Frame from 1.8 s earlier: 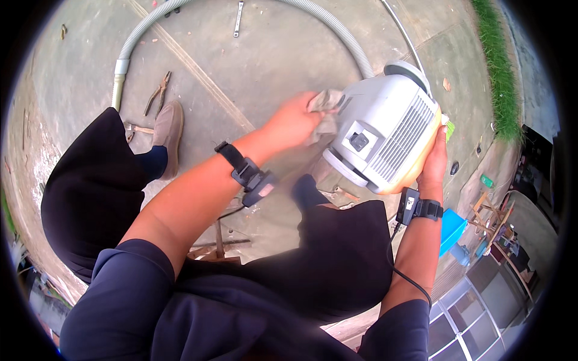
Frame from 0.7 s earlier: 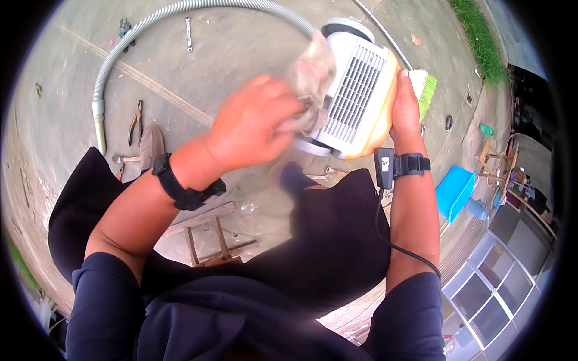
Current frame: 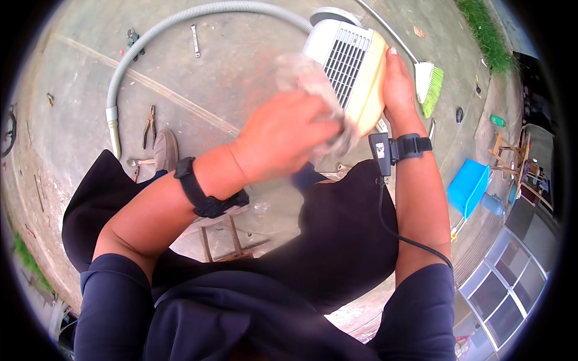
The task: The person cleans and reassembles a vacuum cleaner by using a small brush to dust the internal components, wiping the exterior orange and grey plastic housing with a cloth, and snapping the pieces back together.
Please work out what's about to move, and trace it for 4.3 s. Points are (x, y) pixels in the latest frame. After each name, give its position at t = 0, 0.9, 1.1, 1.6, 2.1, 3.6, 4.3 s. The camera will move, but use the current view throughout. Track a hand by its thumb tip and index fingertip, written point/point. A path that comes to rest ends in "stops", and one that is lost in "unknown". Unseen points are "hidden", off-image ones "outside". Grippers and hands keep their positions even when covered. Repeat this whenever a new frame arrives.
orange and grey vacuum cleaner: (343, 74) (339, 70) (339, 68) (315, 64) (256, 75) (252, 87) (250, 89)
beige cleaning cloth: (312, 95) (299, 101) (288, 83) (250, 67) (201, 82) (192, 51) (229, 57)
left hand: (309, 137)/(335, 126) (303, 147)/(322, 133) (326, 140)/(344, 135) (285, 90)/(285, 68) (207, 84)/(207, 75) (230, 52)/(226, 50) (255, 93)/(270, 81)
right hand: (393, 49)/(379, 50) (391, 47)/(378, 49) (390, 46)/(377, 47) (349, 30)/(348, 28) (221, 42)/(241, 33) (312, 65)/(314, 61) (310, 62)/(313, 60)

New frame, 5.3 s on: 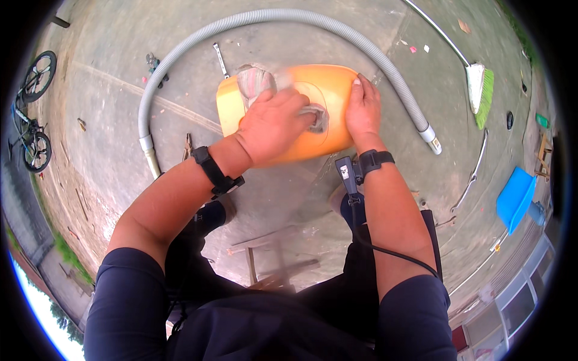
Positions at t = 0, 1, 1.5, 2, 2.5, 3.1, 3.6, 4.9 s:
beige cleaning cloth: (264, 88) (250, 73) (260, 81) (266, 78) (273, 64) (235, 71) (253, 95) (238, 91)
left hand: (293, 131)/(315, 119) (287, 90)/(300, 74) (302, 111)/(309, 105) (299, 117)/(310, 116) (290, 96)/(297, 95) (261, 127)/(272, 123) (277, 140)/(289, 140) (278, 123)/(277, 117)

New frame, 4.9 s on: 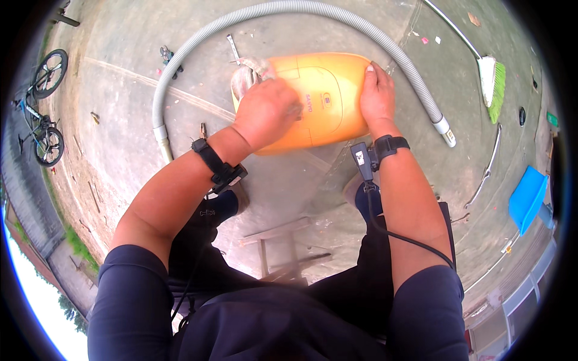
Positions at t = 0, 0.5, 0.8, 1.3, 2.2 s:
beige cleaning cloth: (253, 78) (263, 89) (295, 60) (297, 60) (276, 60)
left hand: (293, 110)/(292, 103) (294, 143)/(301, 136) (329, 107)/(332, 106) (332, 88)/(338, 85) (324, 66)/(322, 61)

